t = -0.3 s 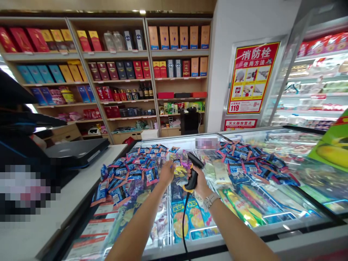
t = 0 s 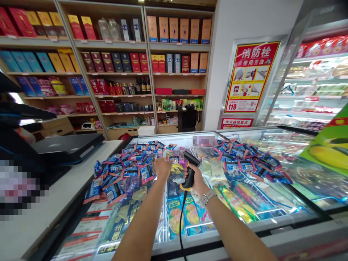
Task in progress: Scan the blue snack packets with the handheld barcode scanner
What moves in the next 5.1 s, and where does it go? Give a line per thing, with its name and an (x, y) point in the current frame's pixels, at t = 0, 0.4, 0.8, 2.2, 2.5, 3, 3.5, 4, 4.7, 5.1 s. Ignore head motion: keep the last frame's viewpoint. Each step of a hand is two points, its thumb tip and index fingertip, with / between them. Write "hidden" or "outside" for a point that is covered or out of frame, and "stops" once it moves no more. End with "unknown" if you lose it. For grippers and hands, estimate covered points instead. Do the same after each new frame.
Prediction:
black and yellow barcode scanner: (191, 170) (192, 171) (192, 172) (238, 165) (238, 164) (209, 161) (187, 170) (190, 168) stops
blue snack packet: (167, 157) (178, 162) (176, 161) (236, 150) (236, 148) hidden hidden hidden hidden hidden
blue snack packet: hidden hidden hidden hidden hidden (163, 156) (165, 164) (175, 162) (167, 161) (168, 160)
left hand: (172, 159)/(167, 161) (173, 160)/(169, 158) (176, 164)/(171, 160) (234, 149)/(232, 150) (233, 149)/(231, 148) (165, 160)/(166, 159) (169, 161)/(164, 162) (174, 162)/(169, 163) (171, 160)/(167, 163) (170, 160)/(167, 162)
right hand: (189, 165)/(189, 168) (188, 166)/(189, 167) (187, 167)/(189, 168) (249, 160)/(242, 163) (249, 160)/(243, 162) (211, 154)/(207, 155) (185, 162)/(182, 163) (189, 160)/(184, 163) (184, 170)/(190, 177) (185, 169)/(192, 180)

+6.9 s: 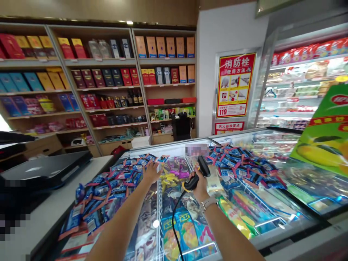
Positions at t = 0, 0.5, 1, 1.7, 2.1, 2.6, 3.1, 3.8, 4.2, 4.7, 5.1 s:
black and yellow barcode scanner: (197, 176) (192, 181) (185, 183) (177, 182) (201, 177) (230, 177) (216, 174) (183, 179) (184, 180) (189, 177) (186, 184)
blue snack packet: (157, 167) (169, 177) (158, 171) (156, 172) (171, 167) (222, 159) hidden hidden hidden hidden hidden
blue snack packet: (163, 159) (163, 159) (163, 159) (163, 159) (163, 159) (163, 159) (163, 159) (163, 159) (168, 158) (172, 173) (159, 176)
left hand: (161, 170)/(159, 164) (164, 177)/(164, 173) (155, 173)/(153, 177) (156, 173)/(151, 181) (169, 168)/(164, 172) (222, 160)/(217, 160) (181, 153)/(177, 148) (158, 168)/(159, 159) (170, 160)/(169, 155) (169, 177)/(173, 171) (157, 171)/(155, 173)
right hand: (195, 167)/(196, 170) (189, 172)/(191, 175) (178, 179)/(181, 181) (173, 190)/(177, 195) (201, 169)/(199, 172) (237, 170)/(232, 174) (215, 167)/(214, 169) (181, 172)/(182, 177) (183, 171)/(183, 176) (188, 169)/(188, 174) (182, 178)/(184, 181)

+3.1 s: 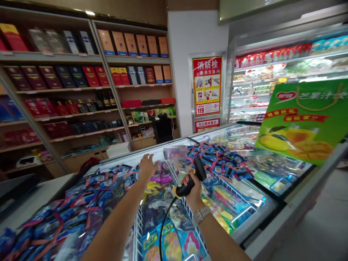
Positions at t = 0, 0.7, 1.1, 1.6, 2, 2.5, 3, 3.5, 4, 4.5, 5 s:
black and yellow barcode scanner: (192, 181) (158, 193) (160, 193) (165, 188) (162, 198) (151, 198) (160, 198) (204, 183) (200, 178) (156, 198) (152, 194)
blue snack packet: (140, 168) (140, 168) (144, 168) (148, 186) (131, 194) (157, 178) (178, 165) (196, 154) hidden hidden hidden
left hand: (158, 161)/(154, 155) (134, 183)/(135, 171) (146, 171)/(145, 165) (145, 192)/(150, 184) (128, 189)/(126, 192) unknown
right hand: (191, 172)/(191, 174) (156, 185)/(157, 190) (158, 183)/(159, 189) (163, 180)/(164, 185) (156, 193)/(159, 194) (149, 209)/(152, 211) (152, 199)/(156, 200) (209, 175)/(206, 179) (201, 172)/(201, 173) (152, 192)/(157, 194) (149, 203)/(153, 209)

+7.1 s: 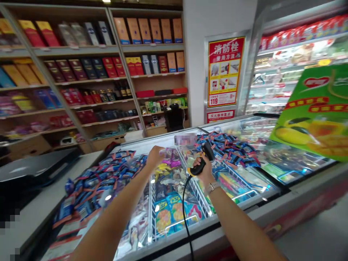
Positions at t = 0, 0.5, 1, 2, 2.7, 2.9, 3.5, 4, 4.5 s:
black and yellow barcode scanner: (202, 161) (162, 174) (171, 168) (157, 169) (195, 164) (212, 161) (219, 160) (182, 163) (176, 167)
blue snack packet: hidden (146, 176) (151, 168) (141, 168) (183, 148) (191, 144) (208, 136) hidden hidden
blue snack packet: hidden hidden hidden hidden hidden hidden hidden (130, 172) (157, 175)
left hand: (163, 153)/(164, 149) (148, 173)/(147, 166) (153, 171)/(148, 168) (140, 166)/(141, 168) unknown
right hand: (201, 154)/(201, 156) (159, 166)/(161, 169) (168, 161)/(170, 164) (155, 175)/(160, 181) (194, 156)/(194, 160) (215, 154)/(213, 159) (225, 152)/(222, 154) (182, 156)/(182, 159) (175, 158)/(176, 161)

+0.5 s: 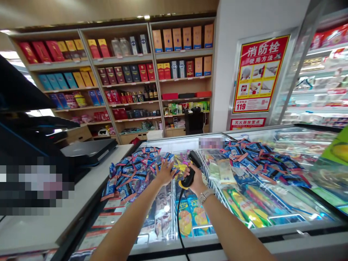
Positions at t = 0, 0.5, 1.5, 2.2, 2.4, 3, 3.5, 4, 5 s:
black and yellow barcode scanner: (191, 172) (200, 168) (188, 166) (227, 168) (247, 168) (255, 168) (212, 164) (205, 167) (188, 167)
blue snack packet: (173, 171) (178, 165) (170, 163) (212, 151) (221, 148) (240, 141) hidden hidden hidden
blue snack packet: hidden hidden hidden hidden hidden hidden (159, 165) (183, 173) (169, 160)
left hand: (175, 169)/(173, 162) (180, 168)/(175, 164) (169, 161)/(169, 163) unknown
right hand: (189, 163)/(190, 167) (198, 161)/(198, 164) (186, 172)/(190, 178) (227, 159)/(226, 163) (251, 161)/(248, 166) (264, 161)/(259, 163) (213, 157)/(212, 161) (206, 158)/(205, 162) (185, 174)/(188, 178)

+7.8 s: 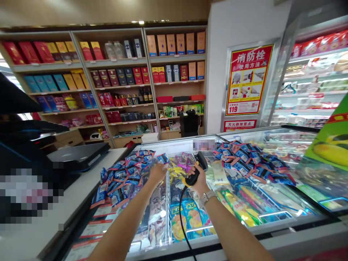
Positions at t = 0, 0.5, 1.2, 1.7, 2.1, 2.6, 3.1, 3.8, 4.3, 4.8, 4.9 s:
black and yellow barcode scanner: (196, 170) (195, 170) (193, 172) (186, 171) (188, 168) (252, 175) (258, 175) (181, 178) (182, 180) (185, 179) (186, 180)
blue snack packet: (162, 159) (167, 161) (178, 166) (173, 163) (170, 161) (224, 150) (241, 152) hidden hidden hidden hidden
pile of blue snack packets: (122, 176) (122, 176) (122, 176) (122, 176) (122, 176) (122, 176) (122, 176) (126, 175) (137, 169) stops
left hand: (167, 168)/(167, 167) (169, 165)/(167, 161) (174, 165)/(172, 169) unknown
right hand: (195, 163)/(196, 167) (192, 163)/(193, 165) (190, 165)/(188, 164) (186, 177)/(187, 179) (186, 173)/(189, 175) (254, 167)/(253, 167) (261, 167)/(260, 169) (179, 170)/(181, 172) (179, 173)/(181, 174) (183, 171)/(184, 173) (183, 171)/(184, 171)

